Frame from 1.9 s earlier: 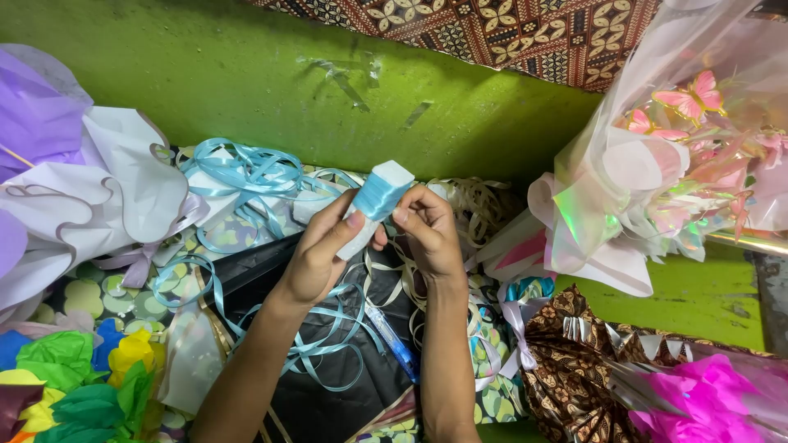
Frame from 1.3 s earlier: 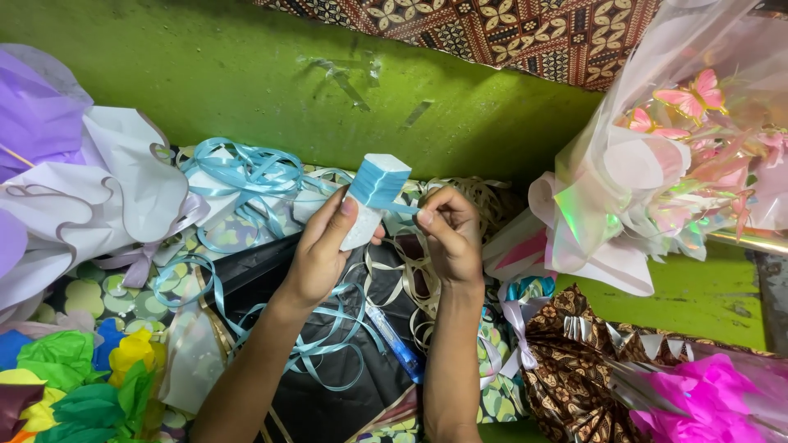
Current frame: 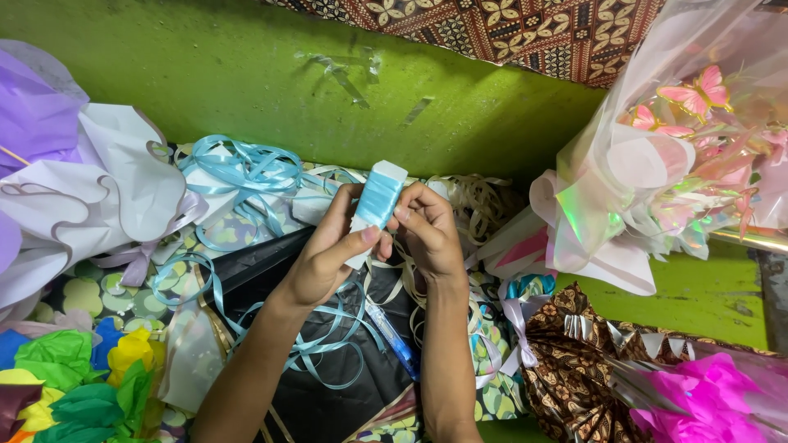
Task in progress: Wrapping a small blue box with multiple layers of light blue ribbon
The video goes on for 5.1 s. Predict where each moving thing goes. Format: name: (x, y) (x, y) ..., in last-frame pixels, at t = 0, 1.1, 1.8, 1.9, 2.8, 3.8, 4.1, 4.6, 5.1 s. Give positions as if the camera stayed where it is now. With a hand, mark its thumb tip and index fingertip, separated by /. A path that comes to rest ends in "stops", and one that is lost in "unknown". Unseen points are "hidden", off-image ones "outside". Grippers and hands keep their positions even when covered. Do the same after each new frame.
white foam block wrapped in blue ribbon: (374, 212) (386, 198) (379, 202) (385, 201) (374, 198) (378, 203) (375, 204) (370, 210) (378, 198)
left hand: (376, 230)/(379, 199) (355, 200)/(388, 207) (386, 232)/(364, 197) (388, 228)/(370, 204) (375, 215)/(385, 201) (379, 217)/(377, 184) (371, 214)/(377, 185) (386, 241)/(369, 192) (352, 208)/(383, 187)
right hand: (395, 210)/(399, 212) (412, 205)/(419, 210) (400, 213)/(407, 215) (399, 211)/(402, 215) (401, 207)/(407, 211) (423, 233)/(432, 239) (424, 213)/(430, 218) (391, 212)/(394, 217) (394, 206)/(399, 213)

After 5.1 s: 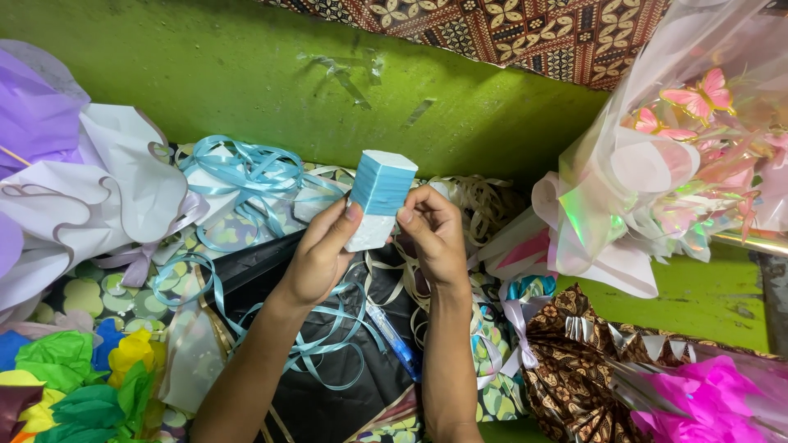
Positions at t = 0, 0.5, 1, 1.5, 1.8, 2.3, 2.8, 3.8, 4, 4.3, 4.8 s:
white foam block wrapped in blue ribbon: (379, 199) (380, 193) (384, 201) (374, 196) (367, 188) (379, 198) (382, 192) (379, 198) (372, 195) (360, 191) (365, 194)
left hand: (354, 209)/(384, 188) (371, 212)/(383, 181) (358, 202)/(388, 200) (380, 220)/(379, 194) (377, 214)/(372, 188) (358, 204)/(390, 218) (358, 199)/(377, 200) (378, 201)/(383, 186) (362, 196)/(380, 183) (348, 198)/(371, 178) (347, 200)/(361, 156)
right hand: (395, 207)/(400, 214) (415, 203)/(419, 208) (401, 203)/(402, 211) (397, 207)/(400, 213) (410, 214)/(414, 222) (389, 207)/(395, 212) (406, 205)/(412, 211) (388, 219)/(400, 219) (393, 221)/(403, 216) (403, 218)/(401, 221) (389, 233)/(392, 220)

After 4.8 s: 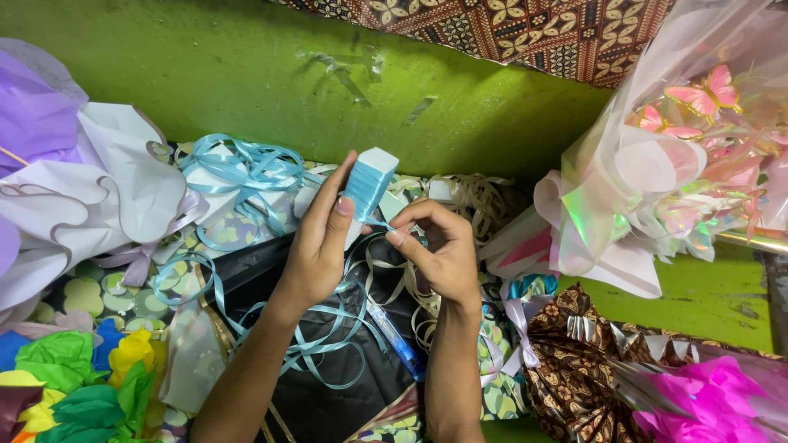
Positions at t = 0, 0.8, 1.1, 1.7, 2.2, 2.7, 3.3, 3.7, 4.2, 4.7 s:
white foam block wrapped in blue ribbon: (364, 193) (371, 202) (370, 208) (371, 209) (374, 205) (372, 195) (363, 210) (361, 208) (368, 209) (375, 207)
left hand: (346, 200)/(360, 155) (352, 209)/(358, 177) (358, 213)/(373, 188) (342, 200)/(375, 185) (372, 237)/(378, 193) (339, 204)/(372, 206) (319, 197)/(378, 211) (363, 245)/(377, 203) (370, 249)/(386, 209) (357, 226)/(396, 217)
right hand: (389, 233)/(392, 220) (386, 221)/(389, 218) (401, 214)/(406, 215) (397, 222)/(390, 224) (401, 222)/(394, 224) (409, 217)/(405, 213) (391, 239)/(395, 232) (398, 239)/(402, 239) (412, 235)/(415, 240) (402, 210)/(403, 222)

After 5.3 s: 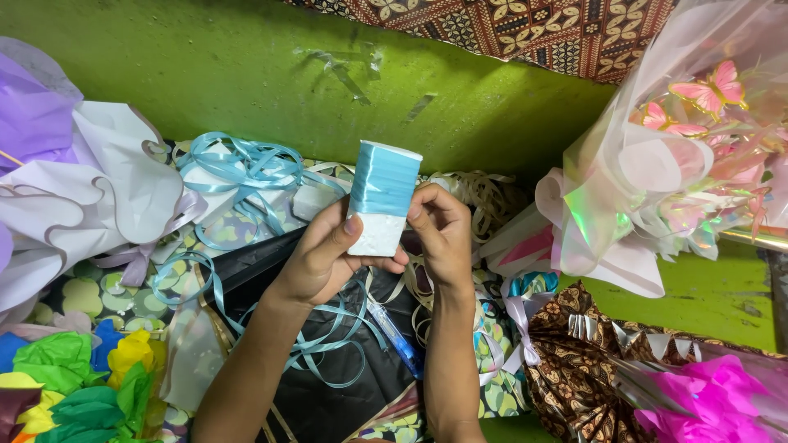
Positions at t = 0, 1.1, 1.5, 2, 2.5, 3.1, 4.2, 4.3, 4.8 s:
white foam block wrapped in blue ribbon: (383, 198) (372, 196) (375, 194) (377, 192) (373, 193) (374, 201) (363, 189) (369, 195) (370, 189)
left hand: (357, 219)/(390, 214) (366, 215)/(378, 192) (348, 203)/(375, 212) (344, 194)/(374, 198) (394, 235)/(386, 182) (371, 243)/(393, 207) (368, 219)/(373, 186) (368, 225)/(379, 194) (355, 207)/(376, 205)
right hand: (408, 200)/(408, 213) (385, 214)/(388, 213) (390, 212)/(394, 213) (391, 216)/(393, 211) (393, 221)/(393, 217) (386, 231)/(386, 227) (403, 215)/(400, 214) (402, 212)/(400, 213) (396, 205)/(395, 204)

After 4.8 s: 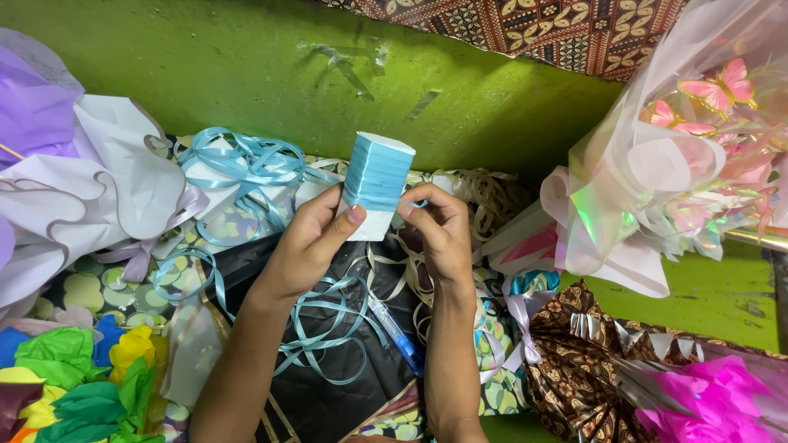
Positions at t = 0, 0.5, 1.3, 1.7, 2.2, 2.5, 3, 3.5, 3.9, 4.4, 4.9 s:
white foam block wrapped in blue ribbon: (374, 186) (380, 194) (384, 198) (388, 206) (422, 198) (418, 221) (401, 256) (497, 197) (472, 196) (450, 246) (515, 237)
long light blue satin ribbon: (323, 330) (321, 331) (326, 330) (322, 335) (311, 343) (301, 326) (300, 277) (243, 302) (248, 316) (260, 274) (327, 320)
left hand: (359, 205)/(380, 202) (369, 202)/(381, 164) (381, 221)/(380, 193) (375, 229)/(383, 213) (273, 328)/(249, 287) (268, 302)/(259, 298) (278, 272)/(254, 241) (30, 393)/outside (85, 414)/(3, 425) (340, 316)/(343, 293) (308, 318)/(304, 318)
right hand: (400, 202)/(399, 201) (389, 212)/(390, 209) (387, 216)/(401, 208) (384, 228)/(393, 186) (421, 228)/(432, 185) (419, 247)/(427, 205) (407, 278)/(403, 231) (484, 225)/(507, 196) (464, 220)/(488, 190) (452, 273)/(442, 222) (510, 261)/(517, 227)

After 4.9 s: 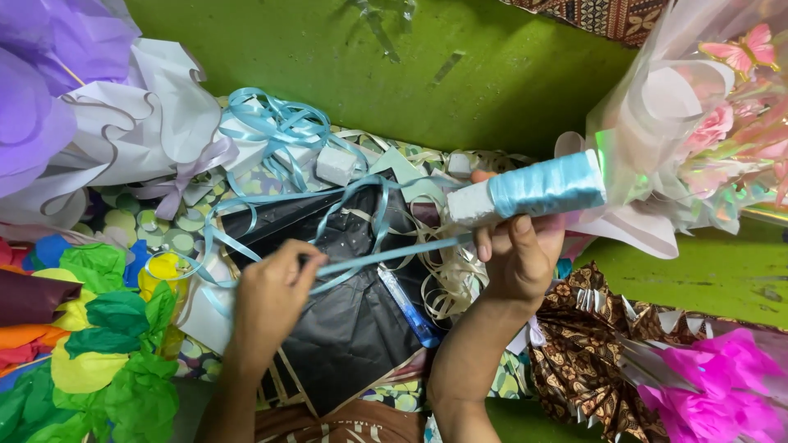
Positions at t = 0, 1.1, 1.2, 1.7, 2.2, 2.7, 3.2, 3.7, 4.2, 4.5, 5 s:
white foam block wrapped in blue ribbon: (527, 191) (500, 159) (498, 156) (406, 181) (510, 134) (438, 158) (424, 159) (452, 144) (382, 164) (374, 147) (422, 162)
long light blue satin ribbon: (339, 261) (311, 240) (304, 243) (289, 251) (302, 226) (313, 238) (279, 243) (319, 238) (271, 225) (269, 228) (363, 233)
left hand: (321, 265)/(317, 264) (213, 236)/(214, 249) (199, 235)/(197, 243) (391, 245)/(396, 256) (100, 270)/(131, 266) (281, 211)/(233, 175) (413, 209)/(408, 212) (293, 204)/(286, 188) (383, 177)/(382, 158) (373, 157)/(364, 149) (408, 154)/(433, 150)
right hand: (520, 213)/(530, 182) (498, 187)/(500, 162) (491, 186)/(498, 160) (410, 206)/(412, 182) (496, 156)/(501, 138) (434, 182)/(443, 150) (426, 183)/(428, 151) (445, 166)/(454, 140) (401, 197)/(410, 165) (458, 169)/(427, 162) (450, 219)/(455, 212)

